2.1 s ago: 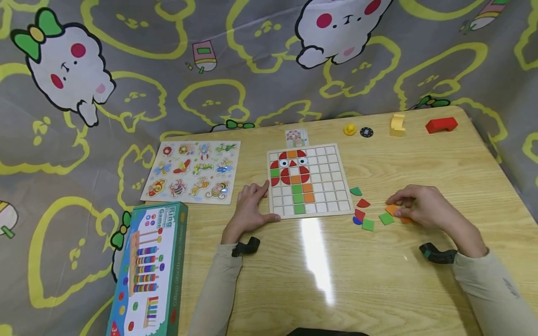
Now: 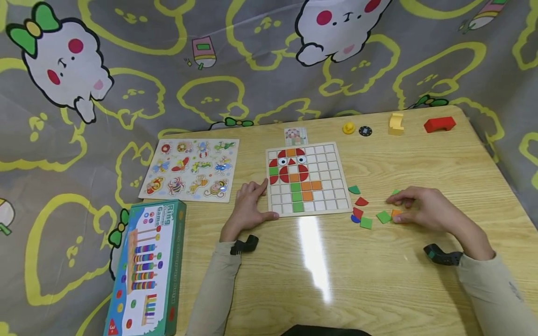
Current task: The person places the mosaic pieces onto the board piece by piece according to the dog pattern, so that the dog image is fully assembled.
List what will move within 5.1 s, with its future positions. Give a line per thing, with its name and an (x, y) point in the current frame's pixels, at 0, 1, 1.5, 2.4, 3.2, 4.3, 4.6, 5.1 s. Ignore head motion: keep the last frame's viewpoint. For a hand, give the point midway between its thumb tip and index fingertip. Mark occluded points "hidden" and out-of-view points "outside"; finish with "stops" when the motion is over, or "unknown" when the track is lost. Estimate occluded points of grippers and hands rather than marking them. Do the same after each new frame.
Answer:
orange square tile: (397, 215) (340, 185) (319, 194) stops
dark green quarter-circle tile: (354, 189) hidden hidden hidden hidden (334, 178) (327, 185) (326, 183)
right hand: (396, 210) (348, 187) (328, 195) (350, 195) (350, 185) (343, 181) (337, 184) (337, 183)

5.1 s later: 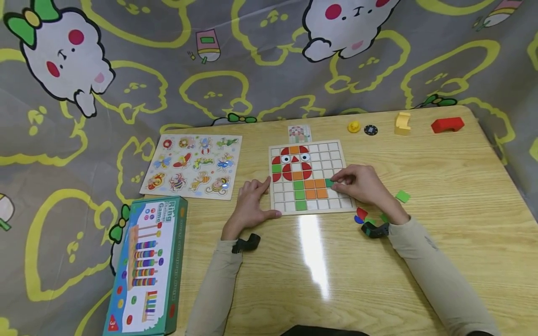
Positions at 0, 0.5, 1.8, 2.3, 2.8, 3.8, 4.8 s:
green square tile: (384, 217) (384, 217) (333, 192) stops
green square tile: (371, 222) (371, 222) (371, 222) (371, 222) (370, 222) (340, 199) (335, 203)
right hand: (341, 183) (385, 204) (339, 193) (343, 193) (373, 222) (347, 201) (372, 191)

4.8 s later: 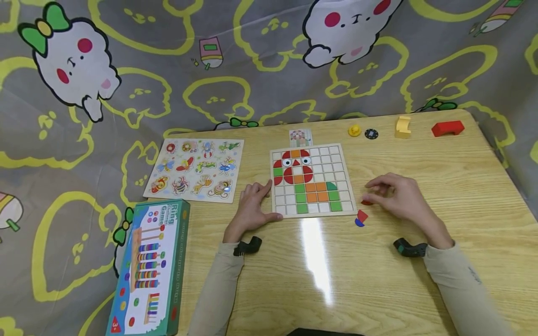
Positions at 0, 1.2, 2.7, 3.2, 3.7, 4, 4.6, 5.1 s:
red quarter-circle tile: (367, 202) (364, 199) (315, 160) stops
green square tile: (397, 198) (397, 198) (397, 198) (397, 198) (397, 198) (393, 198) (353, 168) (318, 166)
right hand: (372, 193) (371, 198) (325, 159) (338, 163) (378, 202) (398, 196) (359, 169) (327, 167)

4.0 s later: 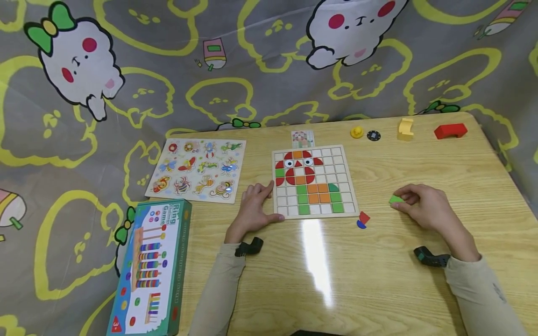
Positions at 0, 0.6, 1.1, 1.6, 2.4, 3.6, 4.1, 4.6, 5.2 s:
green square tile: (395, 200) (355, 169) (321, 168) stops
red quarter-circle tile: (364, 217) (364, 217) (364, 217) (364, 217) (366, 213) (326, 173) (321, 177) stops
right hand: (400, 199) (360, 171) (328, 169) (334, 168) (372, 211) (336, 173) (329, 177) (343, 178) (365, 226)

